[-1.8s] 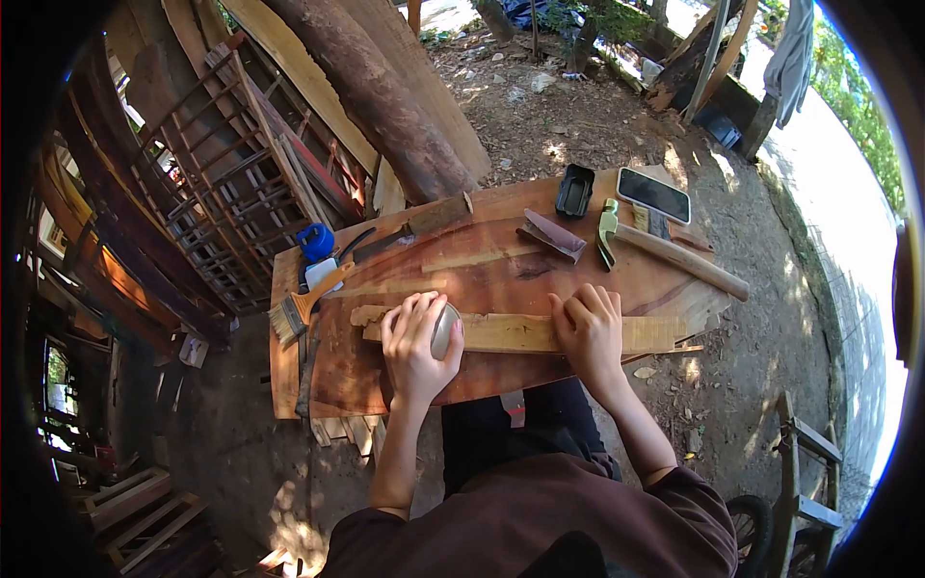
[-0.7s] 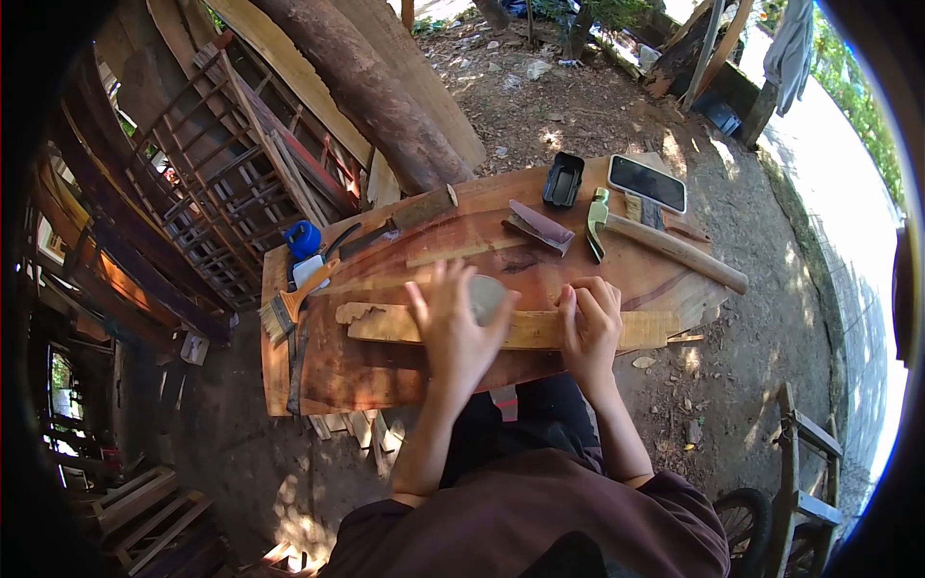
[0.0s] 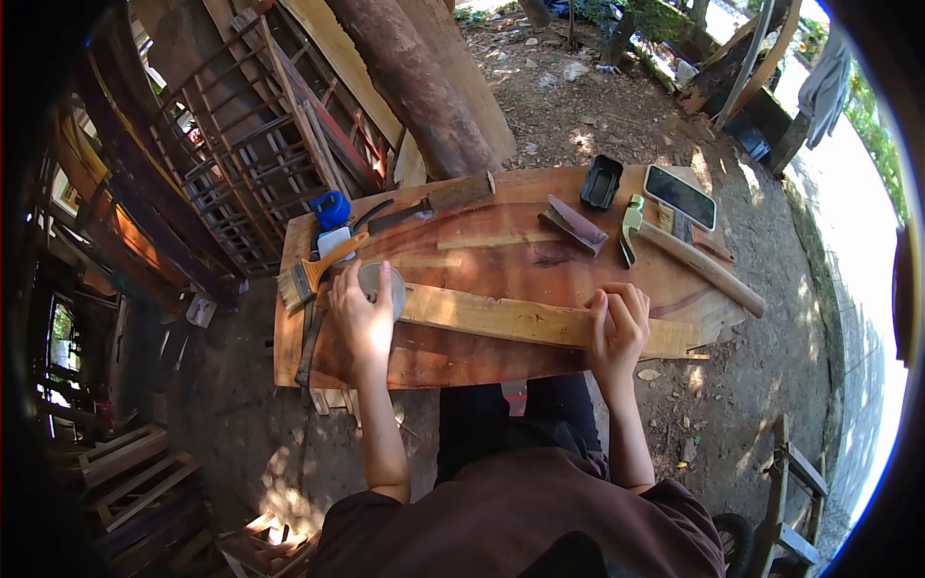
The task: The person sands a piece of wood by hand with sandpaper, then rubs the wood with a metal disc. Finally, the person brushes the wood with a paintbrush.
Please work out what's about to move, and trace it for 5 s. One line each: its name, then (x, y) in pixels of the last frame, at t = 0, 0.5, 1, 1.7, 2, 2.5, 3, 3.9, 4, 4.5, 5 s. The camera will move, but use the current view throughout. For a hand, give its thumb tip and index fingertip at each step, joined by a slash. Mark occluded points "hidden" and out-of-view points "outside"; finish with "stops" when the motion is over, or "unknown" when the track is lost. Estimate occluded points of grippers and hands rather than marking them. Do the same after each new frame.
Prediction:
round metal disc: (377, 293) (603, 317) (542, 324) (507, 311) (626, 320) (522, 315) (683, 336) (682, 328) (666, 323) (573, 313) (725, 321)
long pale wooden plank: (517, 319) (522, 319) (530, 321) (555, 326) (529, 322) (533, 322) (531, 323) (532, 323) (532, 322) (528, 322) (537, 327)
left hand: (387, 265)/(357, 261) (609, 317)/(602, 270) (475, 323)/(459, 283) (469, 315)/(460, 281) (454, 307)/(459, 282) (455, 307)/(459, 282) (456, 307)/(459, 283) (475, 319)/(460, 282) (480, 324)/(460, 283) (489, 337)/(460, 284) (490, 347)/(457, 299)
right hand: (597, 295)/(597, 306) (599, 307)/(604, 292) (504, 335)/(512, 293) (474, 316)/(475, 278) (624, 314)/(631, 272) (503, 318)/(512, 261) (677, 330)/(694, 330) (680, 318)/(706, 314) (662, 316)/(688, 312) (567, 313)/(589, 306) (728, 313)/(740, 321)

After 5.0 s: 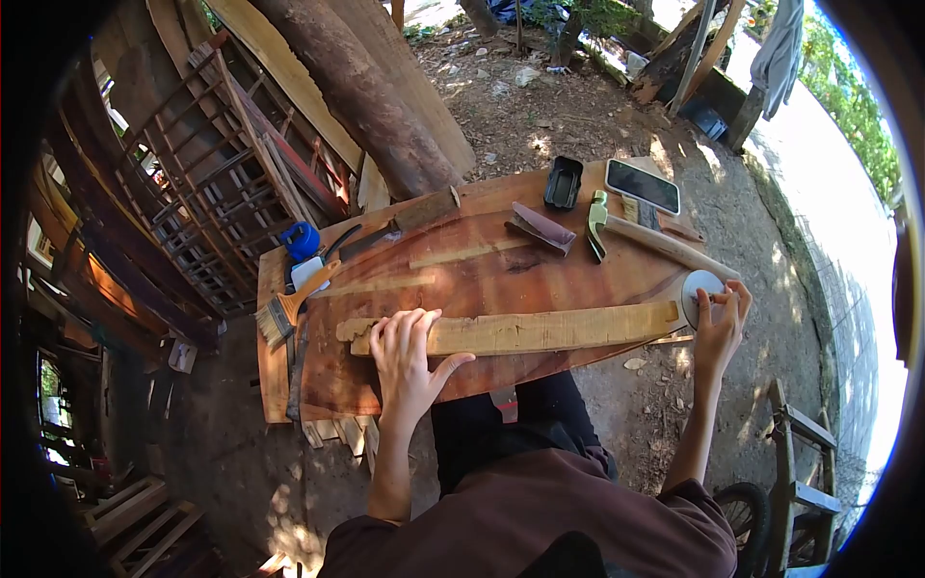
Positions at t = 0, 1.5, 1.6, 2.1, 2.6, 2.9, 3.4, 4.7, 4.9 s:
round metal disc: (702, 299) (457, 249) stops
long pale wooden plank: (517, 332) (495, 320) stops
orange-handled paintbrush: (292, 303) (292, 303) (292, 303) (292, 303) (292, 303) (292, 303) (291, 297) (455, 289) (354, 316)
left hand: (474, 358)/(435, 315) (727, 430)/(726, 411) (729, 449)/(722, 436) (745, 507)/(751, 498) (667, 501)/(649, 492) (587, 440)/(575, 431) (401, 367)/(307, 319) (277, 387)/(279, 333) (277, 388)/(280, 332)
right hand: (704, 291)/(717, 297) (432, 231)/(443, 221) (430, 231)/(441, 221) (444, 241)/(444, 230) (409, 264)/(402, 257) (340, 272)/(325, 254) (310, 281)/(311, 266) (431, 293)/(436, 302) (339, 328)/(352, 319)

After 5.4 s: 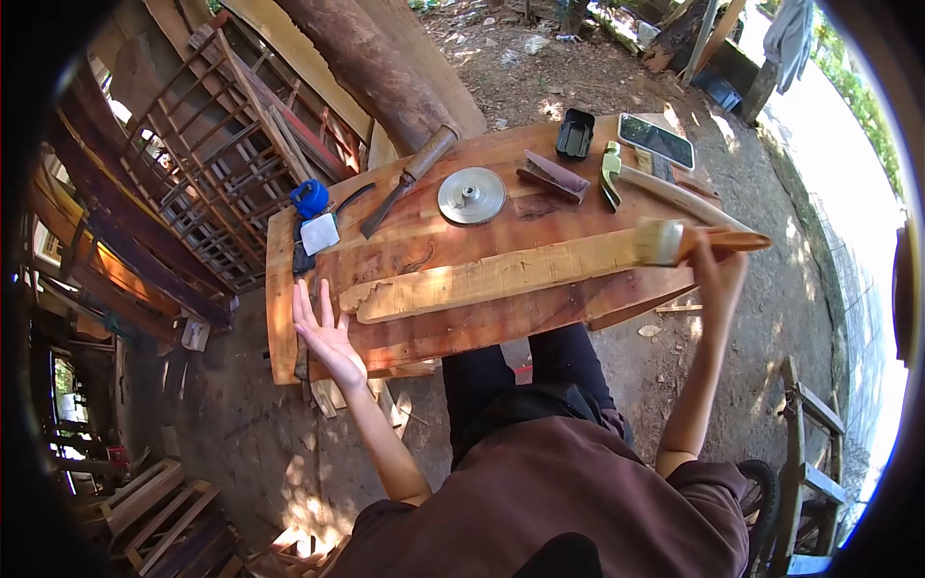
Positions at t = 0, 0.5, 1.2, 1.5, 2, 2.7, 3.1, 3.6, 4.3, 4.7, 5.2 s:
orange-handled paintbrush: (691, 241) (470, 288) (674, 265) (721, 222) (374, 301) (713, 256) (370, 305) (724, 279) (403, 336) (531, 260) (612, 252)
left hand: (289, 327)/(294, 283) (294, 322)/(297, 283) (311, 308)/(309, 283) (315, 308)/(311, 285) (305, 316)/(302, 293) (301, 311)/(307, 292) (307, 314)/(312, 293) (310, 308)/(318, 289) (337, 298)/(344, 286) (335, 297)/(349, 294) (329, 303)/(342, 300)
right hand: (695, 230)/(692, 238) (457, 297)/(464, 281) (689, 258)/(687, 258) (666, 210)/(660, 206) (379, 301)/(376, 297) (740, 269)/(722, 260) (361, 316)/(360, 305) (755, 280)/(747, 279) (405, 358)/(398, 338) (553, 262)/(551, 260) (640, 257)/(629, 255)

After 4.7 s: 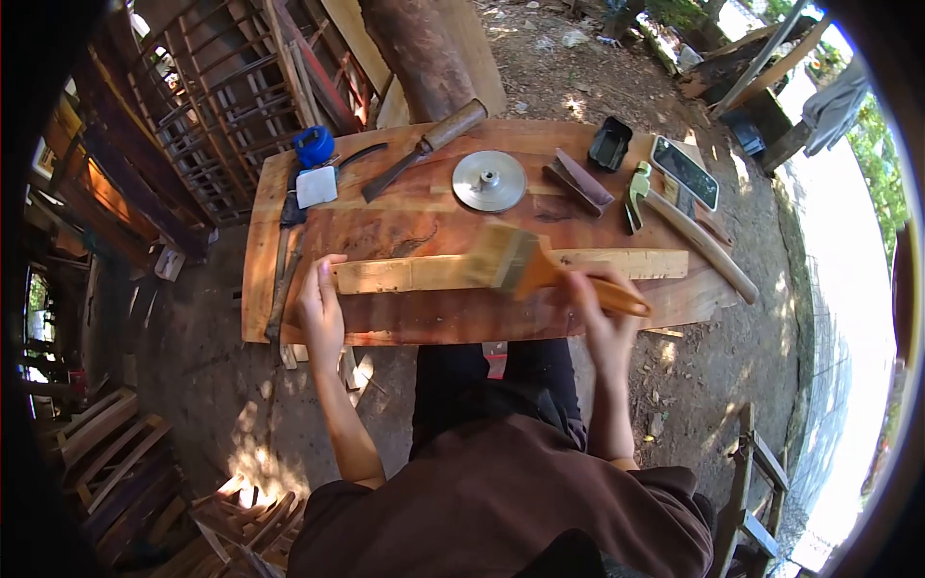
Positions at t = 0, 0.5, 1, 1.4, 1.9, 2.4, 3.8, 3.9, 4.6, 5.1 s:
orange-handled paintbrush: (546, 270) (633, 284) (560, 287) (717, 326) (444, 309) (742, 294) (388, 342) (424, 325) (549, 321) (571, 304)
left hand: (324, 262)/(339, 260) (316, 268)/(330, 265) (321, 267)/(333, 269) (308, 280)/(336, 289) (309, 274)/(337, 288) (311, 274)/(337, 292) (302, 277)/(339, 296) (303, 275)/(338, 293) (274, 291)/(324, 292) (283, 280)/(334, 289)
right hand: (569, 278)/(566, 274) (657, 296)/(645, 290) (588, 286)/(586, 283) (744, 344)/(734, 339) (451, 320)/(448, 308) (759, 307)/(755, 298) (407, 365)/(394, 343) (440, 349)/(429, 329) (572, 357)/(562, 339) (587, 323)/(579, 309)

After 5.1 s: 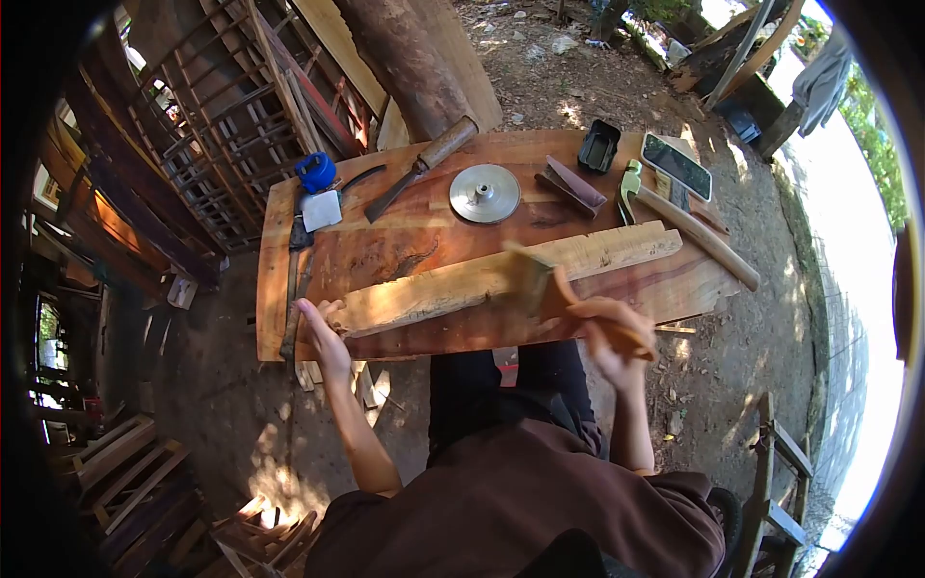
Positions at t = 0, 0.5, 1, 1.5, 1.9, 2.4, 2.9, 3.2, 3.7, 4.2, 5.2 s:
orange-handled paintbrush: (568, 303) (643, 285) (477, 321) (743, 280) (399, 321) (707, 275) (409, 319) (529, 287) (693, 263) (469, 298) (425, 292)
left hand: (295, 300)/(344, 307) (298, 302)/(343, 309) (297, 299)/(340, 305) (296, 301)/(342, 309) (302, 301)/(340, 303) (311, 296)/(347, 308) (310, 298)/(342, 306) (319, 293)/(347, 308) (319, 293)/(346, 306) (320, 294)/(347, 308) (345, 302)/(340, 287)
right hand: (585, 321)/(575, 308) (663, 309)/(657, 298) (494, 342)/(484, 321) (756, 297)/(753, 284) (419, 341)/(413, 317) (735, 289)/(724, 279) (421, 337)/(414, 318) (548, 297)/(541, 290) (714, 286)/(704, 271) (484, 310)/(478, 300) (446, 301)/(434, 290)

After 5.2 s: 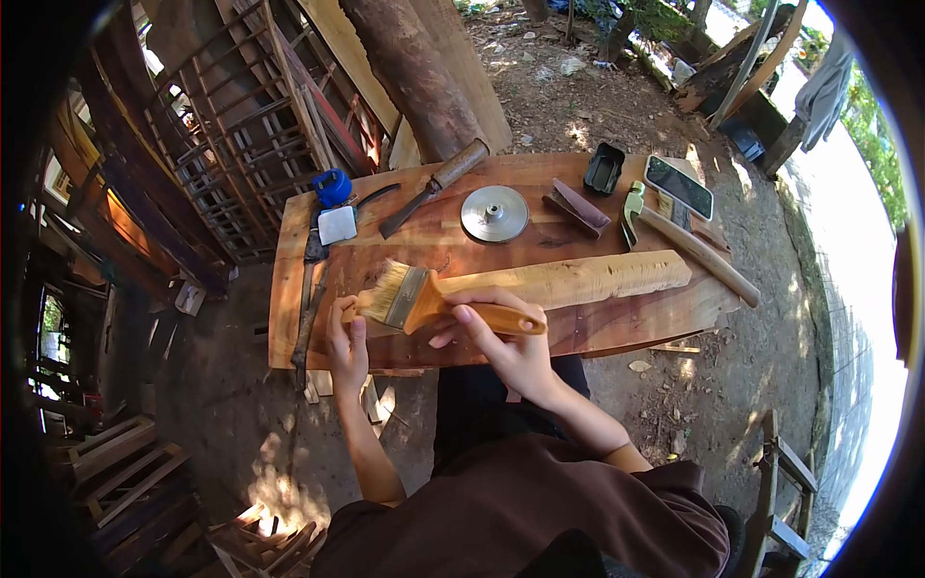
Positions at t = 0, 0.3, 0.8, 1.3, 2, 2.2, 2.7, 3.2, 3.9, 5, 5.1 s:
long pale wooden plank: (523, 285) (526, 289) (531, 290) (530, 289) (526, 291) (534, 287) (527, 292) (533, 290) (533, 290) (542, 276) (542, 280)
orange-handled paintbrush: (438, 303) (516, 294) (732, 306) (430, 298) (679, 283) (487, 300) (631, 305) (731, 383) (687, 361) (704, 353) (701, 358)
left hand: (359, 313)/(353, 299) (371, 315)/(360, 295) (382, 313)/(373, 292) (366, 310)/(370, 292) (363, 308)/(363, 294) (364, 307)/(364, 294) (360, 306)/(361, 294) (363, 301)/(362, 297) (370, 309)/(370, 320) (397, 297)/(376, 282) (394, 299)/(375, 285)
right hand: (458, 312)/(447, 302) (544, 290)/(529, 285) (760, 321)/(750, 308) (442, 295)/(436, 296) (708, 301)/(693, 294) (503, 312)/(498, 299) (660, 305)/(648, 302) (771, 337)/(748, 349) (697, 282)/(687, 270) (706, 305)/(706, 275) (704, 306)/(703, 280)

